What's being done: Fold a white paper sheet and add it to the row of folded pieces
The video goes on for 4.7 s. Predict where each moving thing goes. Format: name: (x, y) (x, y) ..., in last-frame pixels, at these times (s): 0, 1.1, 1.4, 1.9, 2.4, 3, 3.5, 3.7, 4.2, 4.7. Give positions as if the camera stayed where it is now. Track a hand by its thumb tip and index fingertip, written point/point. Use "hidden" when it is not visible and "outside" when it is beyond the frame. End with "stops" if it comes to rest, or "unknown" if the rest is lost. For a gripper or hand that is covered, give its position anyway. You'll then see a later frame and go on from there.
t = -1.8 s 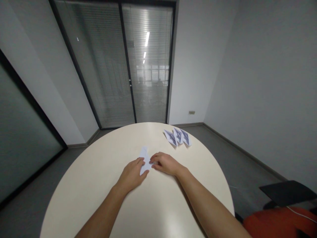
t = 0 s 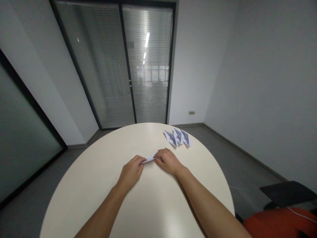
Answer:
left hand: (143, 164)/(147, 161) (135, 161)/(135, 155) (135, 162)/(134, 155) (135, 162)/(131, 156) (136, 162)/(134, 162) (137, 163)/(135, 164) stops
right hand: (156, 159)/(154, 160) (162, 154)/(159, 150) (163, 156)/(160, 153) (162, 155)/(159, 156) (163, 156)/(160, 156) (160, 159)/(162, 160) stops

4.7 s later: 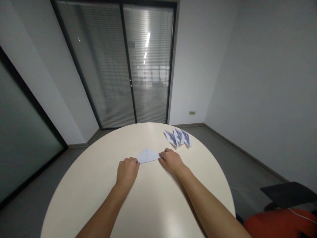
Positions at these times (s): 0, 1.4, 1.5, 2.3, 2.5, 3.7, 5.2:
white folded paper sheet: (148, 156) (148, 154) (148, 154) (150, 156) (151, 156) (148, 160) (151, 166)
left hand: (138, 163)/(137, 165) (138, 160)/(137, 164) (138, 160)/(137, 164) (138, 159)/(138, 161) (138, 159)/(140, 160) (143, 165)/(144, 152) (147, 170)/(149, 168)
right hand: (161, 158)/(162, 159) (161, 155)/(159, 155) (161, 155)/(159, 154) (164, 153)/(159, 149) (164, 151)/(158, 148) (153, 160)/(149, 156) (151, 175)/(147, 160)

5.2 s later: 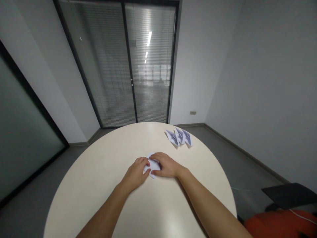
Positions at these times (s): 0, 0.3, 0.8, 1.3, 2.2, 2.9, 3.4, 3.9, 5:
left hand: (148, 169)/(150, 167) (148, 169)/(150, 167) (148, 169)/(151, 166) (148, 169)/(152, 165) (147, 167)/(151, 162) (147, 167)/(151, 163) (150, 176)/(151, 170) (151, 173)/(151, 170) (144, 161)/(145, 165)
right hand: (152, 174)/(148, 160) (151, 173)/(149, 157) (155, 162)/(153, 156) (161, 155)/(157, 153) (151, 174)/(150, 160) (154, 170)/(152, 156) (157, 163)/(154, 159) (157, 167)/(155, 167) (157, 160)/(156, 162)

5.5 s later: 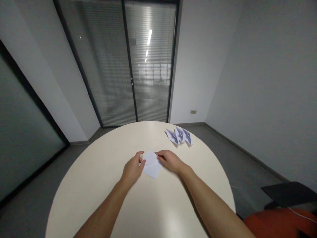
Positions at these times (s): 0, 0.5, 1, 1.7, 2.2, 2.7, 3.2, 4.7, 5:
white folded paper sheet: (151, 164) (151, 165) (153, 166) (153, 171) (154, 171) (154, 171) (153, 175) (152, 158) (152, 161)
left hand: (143, 160)/(144, 153) (143, 163)/(149, 157) (146, 164)/(151, 161) (147, 166)/(151, 159) (147, 167)/(152, 161) (146, 166)/(152, 161) (149, 166)/(154, 158) (140, 163)/(146, 162) (141, 165)/(148, 163)
right hand: (158, 158)/(153, 158) (157, 160)/(152, 159) (162, 156)/(157, 156) (157, 162)/(158, 158) (157, 162)/(161, 160) (157, 159)/(161, 160) (154, 162)/(157, 161) (164, 159)/(156, 158) (164, 160)/(156, 159)

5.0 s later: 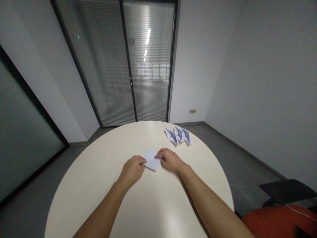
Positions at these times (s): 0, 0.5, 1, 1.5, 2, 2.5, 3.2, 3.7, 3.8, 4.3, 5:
left hand: (141, 165)/(147, 163) (144, 166)/(149, 164) (145, 168)/(149, 164) (146, 166)/(149, 164) (144, 163)/(148, 163) (142, 161)/(145, 160) (145, 163)/(148, 159) (148, 165)/(151, 158) stops
right hand: (164, 160)/(155, 159) (156, 159)/(150, 158) (158, 161)/(153, 158) (160, 160)/(155, 159) (156, 154)/(156, 160) (156, 157)/(154, 159) (154, 162)/(151, 157) (154, 163)/(150, 160) (153, 164)/(149, 161) (159, 157)/(155, 156) (155, 161)/(153, 158)

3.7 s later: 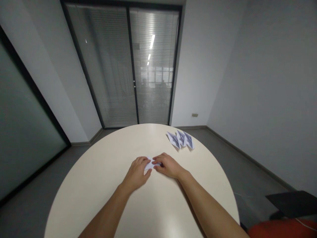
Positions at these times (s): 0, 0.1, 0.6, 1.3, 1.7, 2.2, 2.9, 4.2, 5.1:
left hand: (150, 169)/(152, 162) (150, 170)/(152, 162) (149, 169)/(151, 163) (149, 168)/(151, 162) (149, 168)/(151, 162) (148, 167)/(150, 163) (145, 160)/(142, 156) (150, 169)/(153, 169) (148, 169)/(151, 162)
right hand: (155, 167)/(151, 164) (155, 168)/(151, 165) (161, 161)/(157, 160) (156, 165)/(154, 162) (154, 167)/(153, 165) (155, 165)/(154, 163) (157, 162)/(154, 164) (156, 167)/(152, 162) (154, 171)/(151, 161)

